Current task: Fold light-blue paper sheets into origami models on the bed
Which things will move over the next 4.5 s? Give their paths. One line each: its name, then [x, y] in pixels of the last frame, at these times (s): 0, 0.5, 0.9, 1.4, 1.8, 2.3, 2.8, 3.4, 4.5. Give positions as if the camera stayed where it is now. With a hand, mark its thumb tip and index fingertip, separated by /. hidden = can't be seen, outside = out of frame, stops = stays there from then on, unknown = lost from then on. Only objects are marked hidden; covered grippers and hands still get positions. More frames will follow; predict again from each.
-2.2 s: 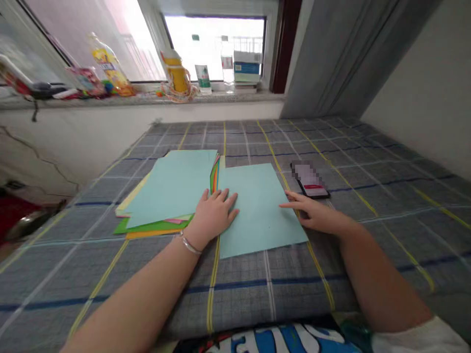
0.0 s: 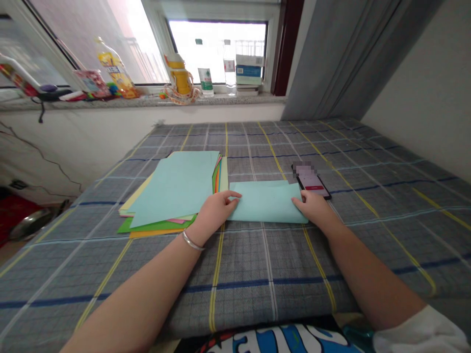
light-blue paper sheet: [267, 202] [264, 202] [266, 202] [264, 198] [265, 201] [266, 211] stops
left hand: [237, 200]/[239, 198] [236, 204]/[234, 193] [236, 202]/[232, 184] [233, 188]/[222, 176] [238, 191]/[232, 176] [240, 197]/[237, 189] [238, 196]/[236, 185] stops
right hand: [293, 198]/[300, 204] [290, 193]/[294, 196] [290, 193]/[294, 185] [291, 191]/[292, 183] [292, 190]/[294, 182] [287, 198]/[290, 191] [288, 196]/[289, 185] stops

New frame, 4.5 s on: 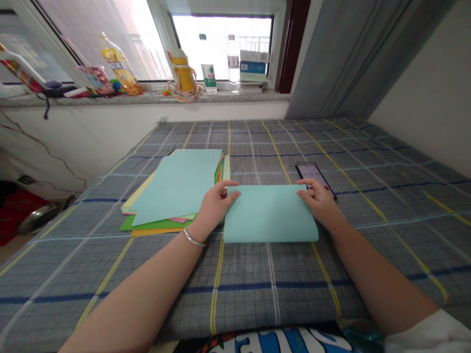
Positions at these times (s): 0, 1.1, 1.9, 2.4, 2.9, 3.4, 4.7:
left hand: [239, 193]/[238, 187] [238, 189]/[237, 187] [248, 195]/[257, 194] [265, 208]/[256, 193] [271, 217]/[256, 193] [271, 217]/[260, 193] [275, 213]/[272, 194]
right hand: [298, 192]/[296, 186] [287, 187]/[285, 184] [286, 188]/[285, 183] [287, 188]/[285, 183] [287, 188]/[285, 182] [288, 187]/[286, 181] [275, 204]/[283, 186]

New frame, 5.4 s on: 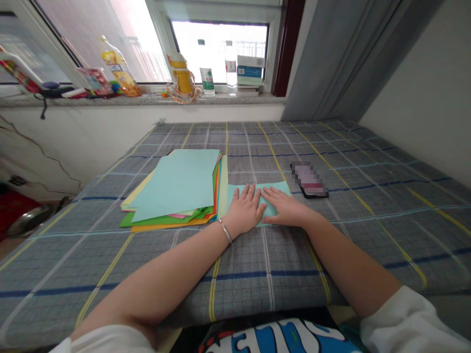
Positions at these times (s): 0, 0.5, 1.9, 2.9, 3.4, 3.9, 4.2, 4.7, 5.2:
light-blue paper sheet: [263, 204] [264, 205] [262, 205] [259, 193] [259, 192] [254, 187] [251, 185] [252, 187] [254, 191]
left hand: [264, 206]/[259, 190] [267, 224]/[263, 193] [221, 231]/[234, 200] [253, 203]/[253, 203] [255, 204]/[253, 205] [246, 197]/[244, 199] [240, 193]/[238, 197] [242, 195]/[243, 197] [254, 206]/[251, 207]
right hand: [261, 223]/[260, 192] [267, 229]/[264, 190] [296, 225]/[284, 194] [262, 203]/[262, 206] [265, 203]/[265, 207] [278, 197]/[276, 200] [288, 192]/[287, 194] [269, 198]/[270, 201] [261, 210]/[265, 214]

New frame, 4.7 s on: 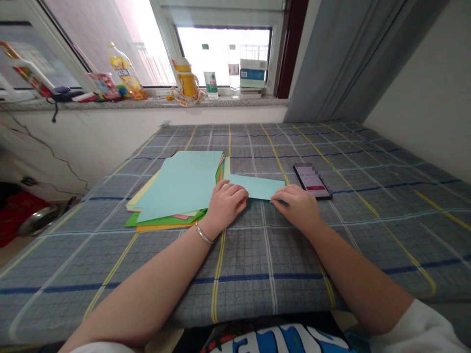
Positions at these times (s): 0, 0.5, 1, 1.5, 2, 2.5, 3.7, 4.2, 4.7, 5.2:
light-blue paper sheet: [255, 188] [257, 192] [259, 193] [259, 193] [259, 193] [260, 196] [252, 194] [260, 201] [261, 198] [268, 192]
left hand: [245, 196]/[246, 198] [257, 207]/[254, 209] [249, 205]/[249, 207] [239, 197]/[240, 202] [223, 190]/[224, 194] [239, 211]/[238, 193] [232, 191]/[237, 184] [260, 208]/[264, 189] [254, 203]/[254, 193] [251, 198]/[250, 197]
right hand: [272, 199]/[273, 202] [264, 212]/[268, 215] [270, 212]/[275, 216] [272, 212]/[279, 216] [273, 213]/[279, 217] [271, 217]/[267, 216] [273, 206]/[267, 206] [267, 200]/[267, 200] [270, 197]/[271, 199] [282, 191]/[284, 196]

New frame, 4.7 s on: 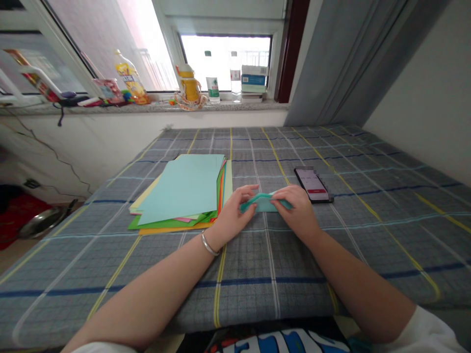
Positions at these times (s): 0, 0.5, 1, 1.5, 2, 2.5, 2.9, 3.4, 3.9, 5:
left hand: [256, 206]/[256, 196] [253, 201]/[252, 200] [257, 200]/[259, 198] [252, 199]/[254, 196] [256, 199]/[261, 195] [257, 202]/[266, 194] [238, 188]/[246, 184] [237, 190]/[242, 182] [244, 193]/[246, 187] [243, 200]/[247, 198]
right hand: [272, 200]/[273, 202] [284, 194]/[286, 199] [274, 200]/[275, 203] [275, 198]/[272, 196] [270, 199]/[274, 202] [268, 201]/[274, 204] [283, 190]/[286, 184] [281, 194]/[281, 186] [281, 195]/[282, 188] [276, 199]/[274, 197]

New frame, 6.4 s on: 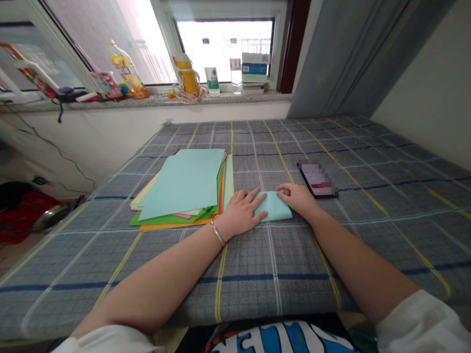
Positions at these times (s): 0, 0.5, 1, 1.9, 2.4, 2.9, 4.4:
light-blue paper sheet: [269, 206] [268, 207] [266, 206] [264, 207] [264, 207] [262, 205] [262, 193]
left hand: [267, 214]/[266, 194] [267, 213]/[265, 195] [267, 218]/[262, 195] [242, 224]/[254, 200] [239, 225]/[253, 201] [259, 225]/[255, 202] [254, 197]/[252, 199]
right hand: [279, 194]/[276, 192] [267, 207]/[261, 195] [266, 217]/[262, 194] [282, 223]/[275, 193] [281, 224]/[274, 198] [267, 219]/[266, 220] [289, 197]/[287, 200]

